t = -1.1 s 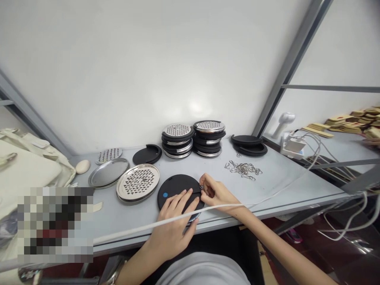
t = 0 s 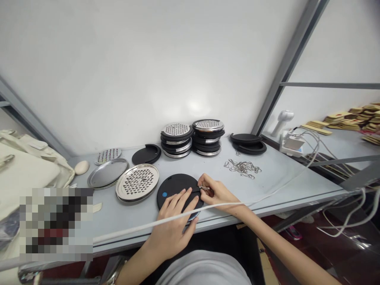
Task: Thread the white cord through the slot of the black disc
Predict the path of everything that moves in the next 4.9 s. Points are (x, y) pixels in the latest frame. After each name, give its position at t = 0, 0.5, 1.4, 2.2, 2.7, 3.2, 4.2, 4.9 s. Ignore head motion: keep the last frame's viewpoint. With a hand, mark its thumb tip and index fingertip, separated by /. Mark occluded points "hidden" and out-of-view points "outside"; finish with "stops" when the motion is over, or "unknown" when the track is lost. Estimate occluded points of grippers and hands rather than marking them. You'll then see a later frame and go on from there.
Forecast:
small metal hook clip: (204, 188) (205, 201) (205, 200) (207, 180) (211, 178) (210, 176) (199, 182) (201, 184)
right hand: (202, 193)/(200, 189) (199, 188)/(200, 185) (206, 192)/(211, 194) (209, 180)/(205, 177) (212, 176)/(207, 174) (212, 176)/(210, 177) (196, 180)/(197, 181) (199, 182)/(198, 182)

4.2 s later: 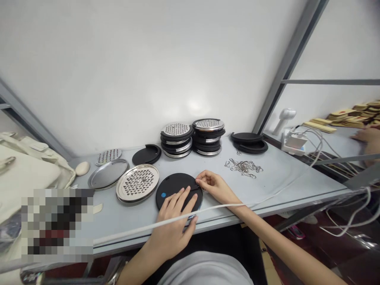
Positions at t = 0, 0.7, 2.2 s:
right hand: (196, 180)/(197, 181) (199, 182)/(199, 182) (199, 190)/(201, 185)

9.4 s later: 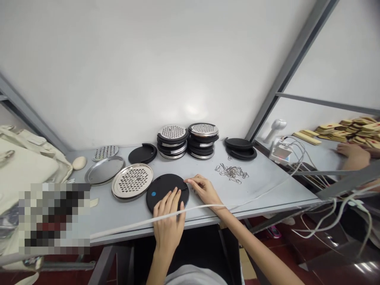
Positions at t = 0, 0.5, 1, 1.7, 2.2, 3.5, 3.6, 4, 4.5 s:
right hand: (189, 180)/(185, 182) (188, 183)/(187, 185) (187, 183)/(189, 185) (188, 188)/(186, 184) stops

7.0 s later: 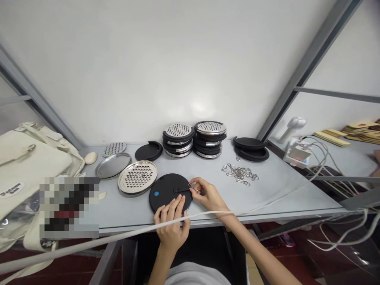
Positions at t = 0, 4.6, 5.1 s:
right hand: (191, 189)/(189, 185) (191, 187)/(189, 188) (197, 182)/(191, 176)

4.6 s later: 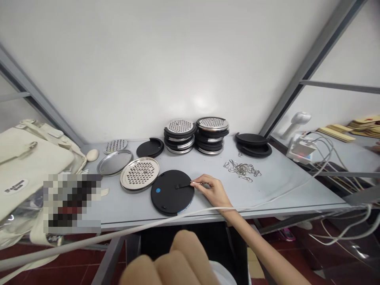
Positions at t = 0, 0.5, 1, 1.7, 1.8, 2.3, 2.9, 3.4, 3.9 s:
small metal hook clip: (197, 184) (195, 177) (192, 181) (189, 180) (190, 180) (191, 181) stops
right hand: (193, 183)/(191, 184) (199, 178)/(193, 172) (194, 182)/(190, 180) (194, 181)/(191, 181) (194, 181)/(190, 179) (193, 185)/(190, 181) (192, 185)/(190, 181) (192, 185)/(190, 181) (193, 184)/(193, 185)

